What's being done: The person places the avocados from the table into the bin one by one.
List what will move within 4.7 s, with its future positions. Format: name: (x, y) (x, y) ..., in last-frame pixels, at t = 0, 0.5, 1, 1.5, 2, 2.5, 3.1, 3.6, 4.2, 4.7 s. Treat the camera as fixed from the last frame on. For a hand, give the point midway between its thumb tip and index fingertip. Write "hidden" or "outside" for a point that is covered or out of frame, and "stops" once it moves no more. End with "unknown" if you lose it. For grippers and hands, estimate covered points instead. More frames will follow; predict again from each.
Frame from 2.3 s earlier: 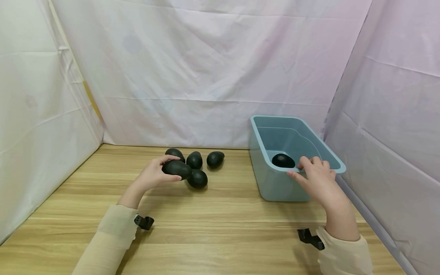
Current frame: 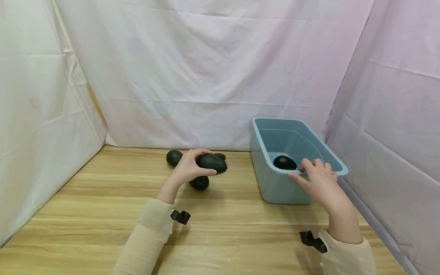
dark green avocado: (212, 163) (218, 162) (223, 162) (227, 160) (231, 158) (238, 152) (248, 148) (255, 147) (264, 146) (271, 146)
left hand: (215, 162) (222, 162) (227, 160) (232, 159) (236, 157) (243, 151) (252, 146) (260, 144) (269, 144) (276, 144)

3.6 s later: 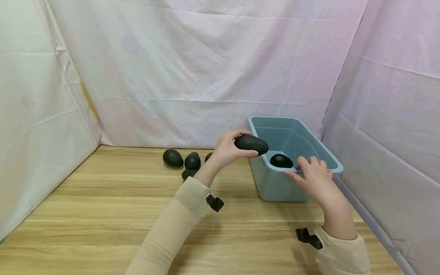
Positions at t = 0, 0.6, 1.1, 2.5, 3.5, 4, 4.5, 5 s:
dark green avocado: (252, 145) (261, 144) (268, 144) (282, 149) (283, 155) hidden hidden hidden
left hand: (256, 143) (265, 143) (272, 143) (287, 147) (287, 152) (287, 151) (284, 148) (280, 148)

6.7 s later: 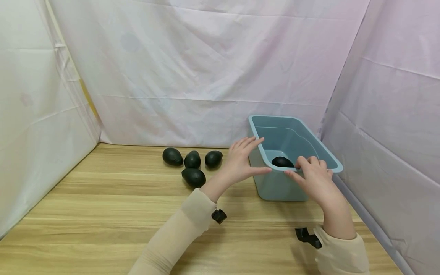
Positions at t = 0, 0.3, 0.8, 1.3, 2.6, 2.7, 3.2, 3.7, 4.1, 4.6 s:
left hand: (268, 154) (264, 155) (254, 157) unknown

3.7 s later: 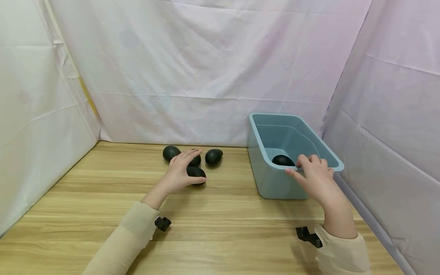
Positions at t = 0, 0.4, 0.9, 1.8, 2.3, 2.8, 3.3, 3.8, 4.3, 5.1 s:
left hand: (204, 165) (202, 166) (199, 168) (198, 173) (197, 176) (197, 177) (197, 179) (199, 176) (198, 171) (199, 168)

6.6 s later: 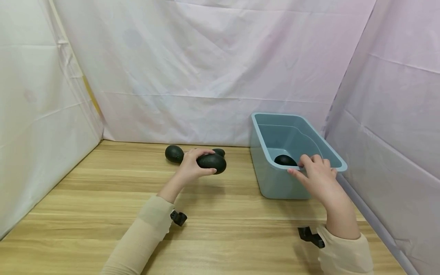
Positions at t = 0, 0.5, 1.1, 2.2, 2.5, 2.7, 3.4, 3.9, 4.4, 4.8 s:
dark green avocado: (212, 163) (219, 160) (225, 158) (240, 153) (246, 151) (248, 151) (259, 147) (266, 146) (274, 145) (277, 145)
left hand: (216, 161) (224, 158) (230, 155) (246, 150) (251, 148) (254, 149) (265, 144) (273, 143) (280, 142) (284, 142)

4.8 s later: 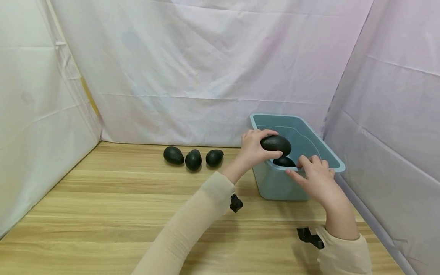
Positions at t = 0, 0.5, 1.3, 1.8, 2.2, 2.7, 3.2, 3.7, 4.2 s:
dark green avocado: (276, 146) (279, 148) (282, 152) (282, 154) hidden hidden hidden hidden hidden
left hand: (282, 143) (285, 146) (289, 149) (289, 152) (288, 151) (287, 148) (285, 146) (282, 146) (272, 146)

